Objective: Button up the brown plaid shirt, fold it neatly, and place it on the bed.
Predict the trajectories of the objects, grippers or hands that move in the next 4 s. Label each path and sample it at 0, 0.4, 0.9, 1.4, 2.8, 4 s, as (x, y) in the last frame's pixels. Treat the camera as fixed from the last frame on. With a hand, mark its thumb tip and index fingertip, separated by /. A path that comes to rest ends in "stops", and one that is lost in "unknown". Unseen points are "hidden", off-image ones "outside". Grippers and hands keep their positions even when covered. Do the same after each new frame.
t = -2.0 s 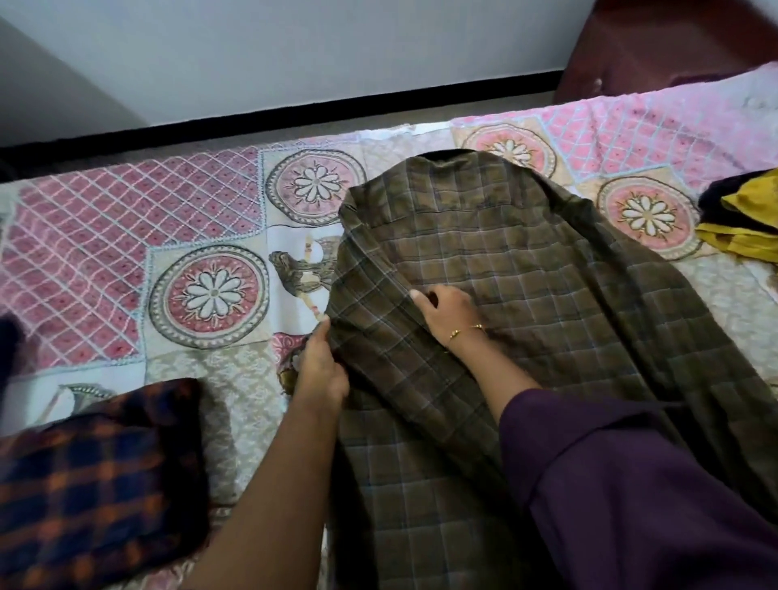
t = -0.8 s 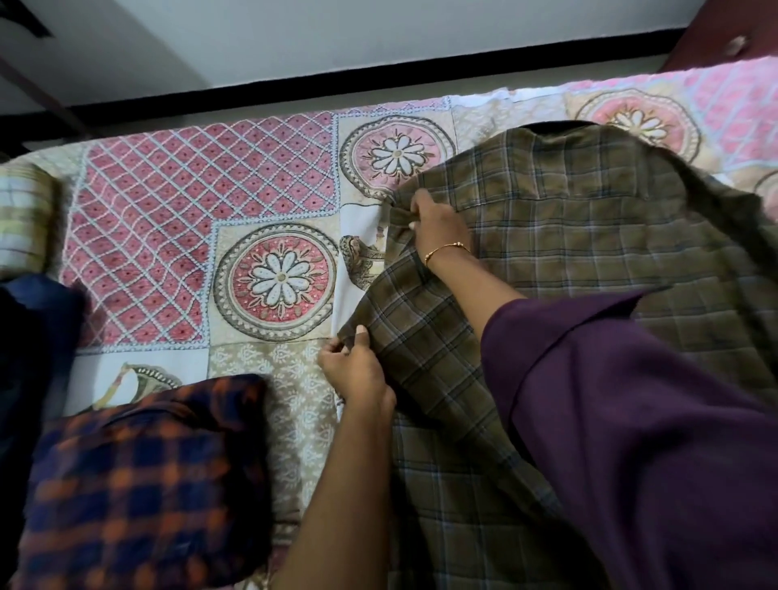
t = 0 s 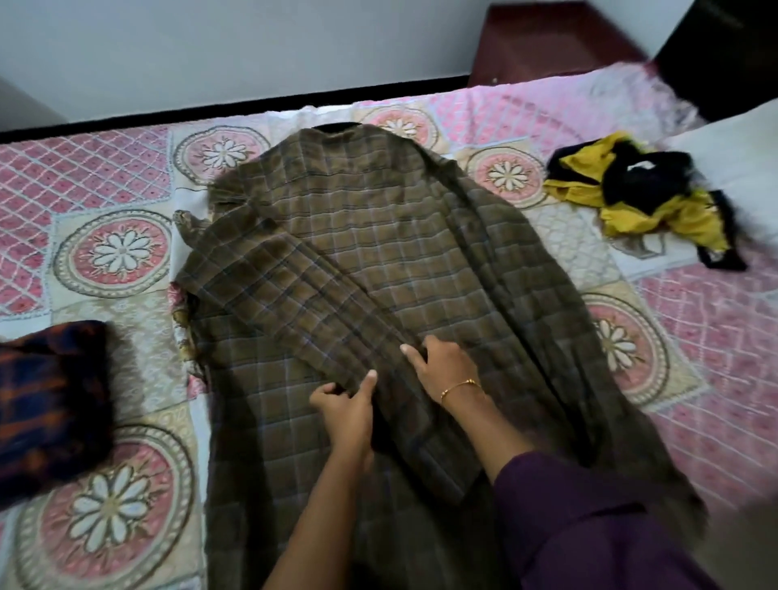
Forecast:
brown plaid shirt: (401, 353) (398, 365) (401, 365) (409, 352) (401, 251) (409, 338)
left hand: (372, 373)/(338, 382) (413, 432)/(381, 449) (524, 470)/(501, 438) (365, 361)/(392, 347) (500, 221)/(498, 190) (567, 421)/(545, 348)
right hand: (404, 342)/(425, 349) (467, 398)/(484, 393) (624, 435)/(631, 425) (470, 367)/(455, 383) (504, 250)/(517, 228) (612, 417)/(596, 432)

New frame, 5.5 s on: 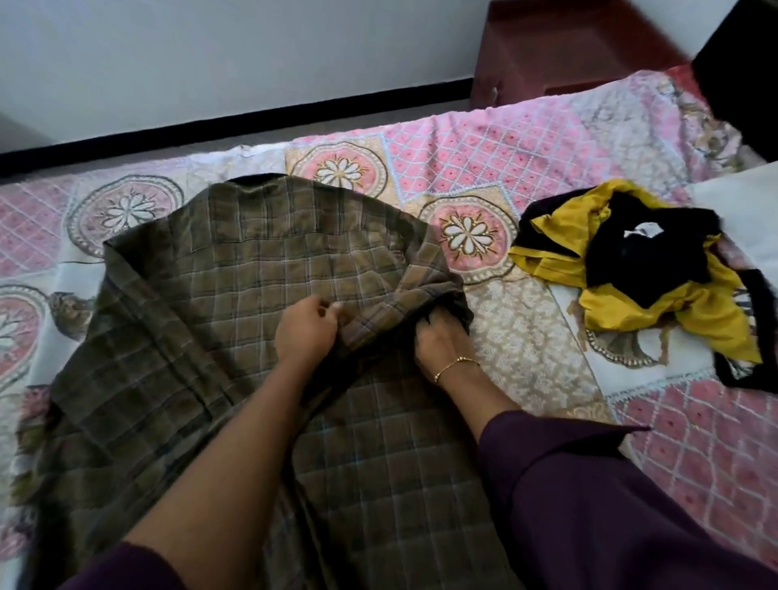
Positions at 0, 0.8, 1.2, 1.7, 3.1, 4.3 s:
brown plaid shirt: (286, 401) (280, 376) (277, 367) (277, 381) (288, 438) (290, 454)
left hand: (344, 301)/(336, 315) (382, 280)/(386, 285) (353, 267)/(337, 281) (330, 283)/(322, 295) (82, 532)/(83, 537) outside
right hand: (420, 334)/(421, 323) (399, 324)/(400, 321) (409, 334)/(417, 332) (393, 341)/(403, 345) (357, 315)/(368, 278) (348, 320)/(365, 280)

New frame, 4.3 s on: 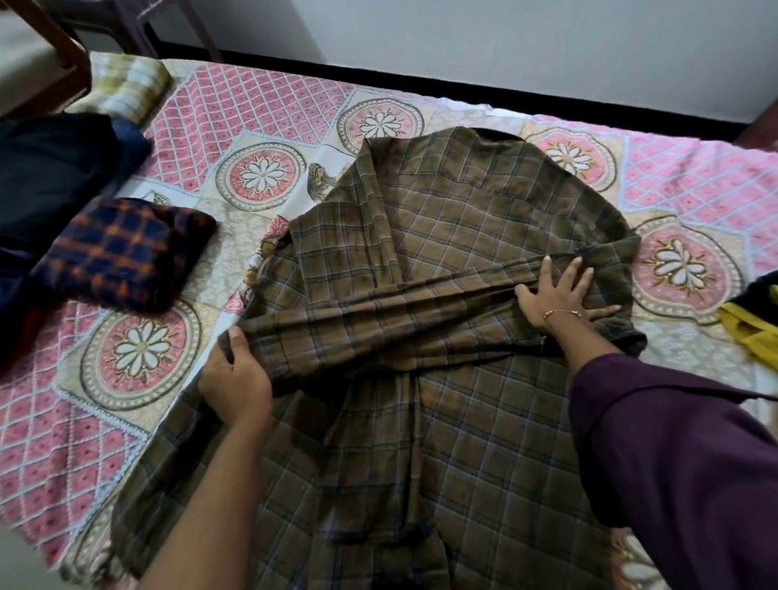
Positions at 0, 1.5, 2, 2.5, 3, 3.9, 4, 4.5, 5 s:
brown plaid shirt: (419, 359) (422, 352) (419, 344) (406, 362) (384, 374) (337, 362) (335, 361) (365, 332) (395, 285)
left hand: (229, 330)/(241, 342) (252, 333)/(245, 342) (365, 375)/(347, 330) (379, 389)/(374, 343) (372, 521)/(399, 448) (341, 466)/(342, 445) (349, 445)/(341, 428) (404, 348)/(400, 348) (524, 277)/(516, 248)
right hand: (514, 286)/(546, 261) (526, 281)/(540, 252) (531, 288)/(555, 265) (529, 422)/(570, 402) outside (300, 531)/(297, 547) (360, 487)/(345, 500) (448, 373)/(447, 373) (553, 220)/(564, 250)

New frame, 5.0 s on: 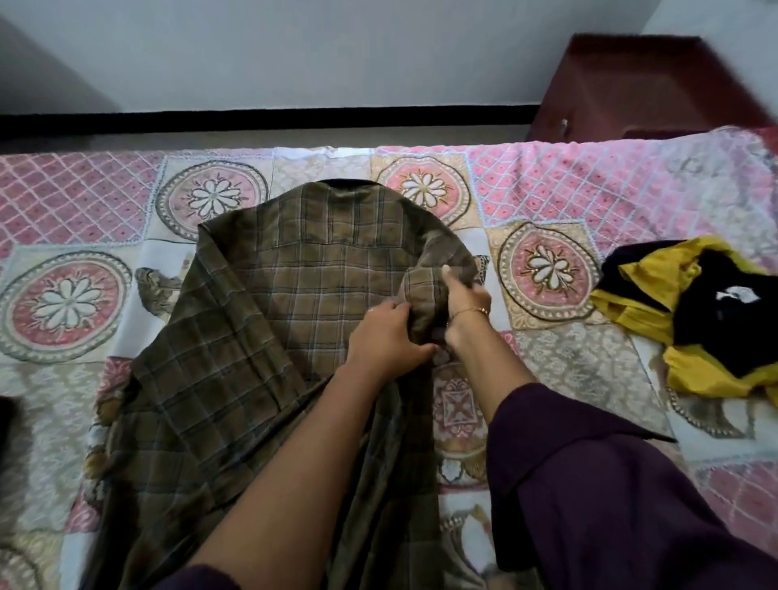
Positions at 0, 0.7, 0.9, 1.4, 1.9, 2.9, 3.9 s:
brown plaid shirt: (298, 389) (302, 394) (298, 412) (288, 476) (245, 561) (313, 552) (334, 369)
left hand: (430, 336)/(410, 303) (227, 335)/(214, 325) (159, 401)/(134, 388) outside outside outside (296, 257)/(280, 232)
right hand: (434, 264)/(451, 284) (308, 292)/(327, 265) (267, 331)/(285, 312) (96, 522)/(147, 469) (123, 502)/(113, 471) (337, 520)/(349, 458) (323, 235)/(324, 208)

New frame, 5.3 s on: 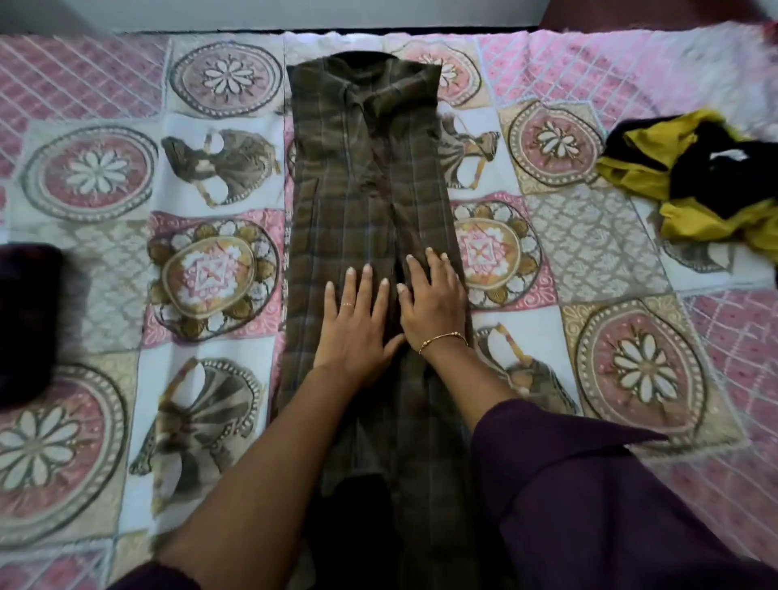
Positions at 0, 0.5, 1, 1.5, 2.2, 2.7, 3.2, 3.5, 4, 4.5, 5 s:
brown plaid shirt: (377, 286) (385, 344) (380, 379) (374, 268) (374, 252) (374, 259) (363, 166) (366, 165) (364, 169) (366, 175) (364, 102)
left hand: (404, 329)/(379, 280) (322, 527)/(248, 479) outside/(284, 568) (270, 336)/(291, 336) (342, 341)/(309, 314) (306, 359)/(270, 335) (268, 194)/(279, 191) (327, 150)/(292, 125) (351, 199)/(323, 174) (314, 210)/(281, 202) (248, 104)/(275, 101)
right hand: (402, 288)/(412, 264) (447, 478)/(506, 449) (444, 589)/outside (479, 341)/(458, 337) (424, 334)/(439, 307) (459, 333)/(455, 286) (467, 206)/(448, 203) (438, 153)/(470, 159) (361, 195)/(373, 167) (428, 219)/(447, 191) (461, 77)/(444, 101)

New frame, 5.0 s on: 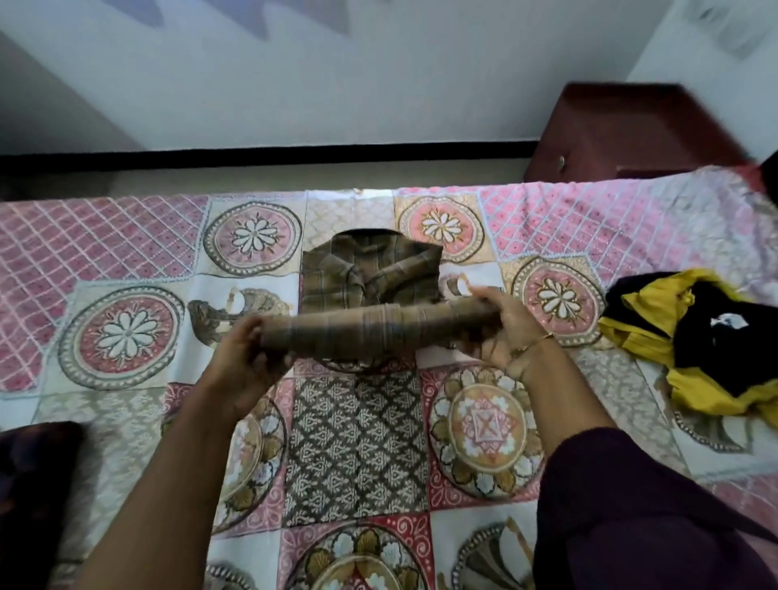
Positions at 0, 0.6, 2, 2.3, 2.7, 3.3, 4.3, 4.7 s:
brown plaid shirt: (374, 307) (365, 269) (365, 375) (366, 375) (282, 398) outside outside outside
left hand: (270, 309)/(293, 316) (340, 236)/(290, 246) (383, 499)/(389, 476) (367, 439)/(379, 433) (160, 396)/(171, 379) outside outside outside
right hand: (463, 282)/(448, 298) (378, 252)/(393, 231) (460, 410)/(423, 398) (387, 399)/(411, 399) (315, 378)/(322, 358) outside (38, 452)/(64, 419) (88, 459)/(107, 415)

